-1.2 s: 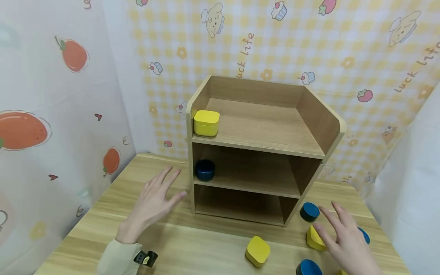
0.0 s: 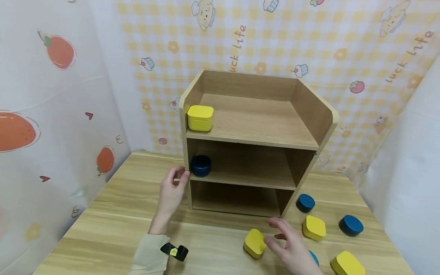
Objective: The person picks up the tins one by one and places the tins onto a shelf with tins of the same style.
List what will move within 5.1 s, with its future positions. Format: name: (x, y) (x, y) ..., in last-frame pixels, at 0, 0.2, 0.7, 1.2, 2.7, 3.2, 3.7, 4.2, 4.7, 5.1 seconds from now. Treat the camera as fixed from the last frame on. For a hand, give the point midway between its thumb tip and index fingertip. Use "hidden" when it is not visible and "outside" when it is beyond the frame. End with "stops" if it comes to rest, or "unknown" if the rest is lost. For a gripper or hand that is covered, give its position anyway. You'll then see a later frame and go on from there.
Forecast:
yellow square tin: (255, 243) (255, 243) (255, 242) (255, 242) (254, 205) (248, 165) (241, 124) (239, 119) stops
right hand: (262, 231) (255, 235) (250, 240) (250, 243) (249, 207) (243, 165) (237, 121) (234, 115) stops

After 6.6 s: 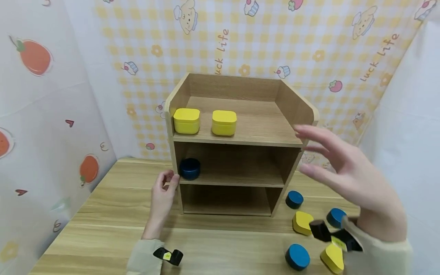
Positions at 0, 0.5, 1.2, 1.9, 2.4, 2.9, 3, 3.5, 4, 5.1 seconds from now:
yellow square tin: (333, 258) (333, 258) (333, 258) (333, 258) (337, 258) (336, 255) (335, 253) (331, 238) (321, 214) (293, 169)
right hand: (299, 151) (334, 199) (339, 232) (339, 250) (335, 258) (332, 255) (330, 253) (327, 237) (316, 213) (287, 167)

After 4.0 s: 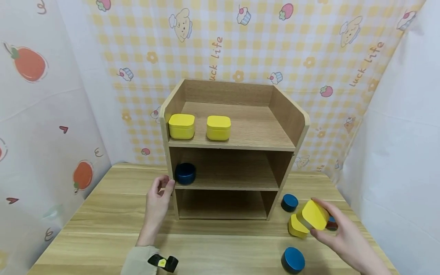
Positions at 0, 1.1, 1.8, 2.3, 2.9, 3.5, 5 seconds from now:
yellow square tin: (313, 216) (284, 172) (262, 136) (253, 130) stops
right hand: (310, 215) (280, 171) (257, 135) (250, 126) (247, 125) (243, 120) (311, 189)

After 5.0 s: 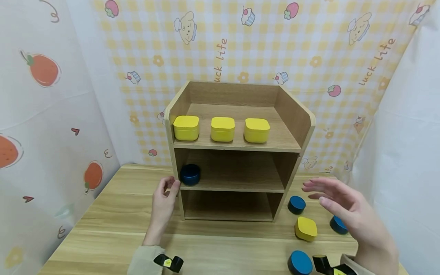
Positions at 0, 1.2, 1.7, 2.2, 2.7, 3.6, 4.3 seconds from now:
yellow square tin: (306, 229) (306, 229) (305, 227) (305, 226) (308, 227) (315, 218) (321, 208)
right hand: (317, 191) (311, 214) (303, 223) (300, 228) (306, 230) (311, 219) (315, 209)

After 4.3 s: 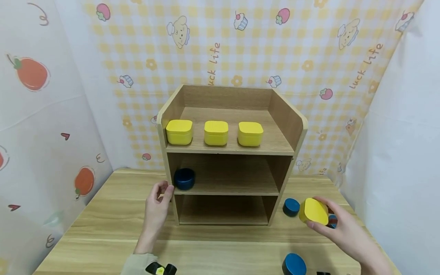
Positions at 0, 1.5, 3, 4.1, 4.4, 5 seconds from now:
yellow square tin: (313, 212) (291, 154) (280, 135) stops
right hand: (309, 212) (286, 154) (279, 136) (298, 183) (294, 208) (281, 247)

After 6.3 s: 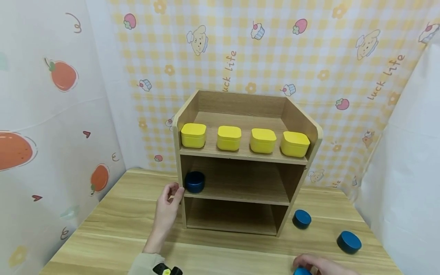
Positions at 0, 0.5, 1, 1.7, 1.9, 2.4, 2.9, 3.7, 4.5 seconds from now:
blue round tin: (302, 272) (301, 270) (295, 271) (269, 248) (257, 233) (232, 207) (223, 190) (222, 183) (221, 183)
right hand: outside outside outside (265, 247) (253, 234) (226, 206) (217, 189) (216, 180) (214, 175)

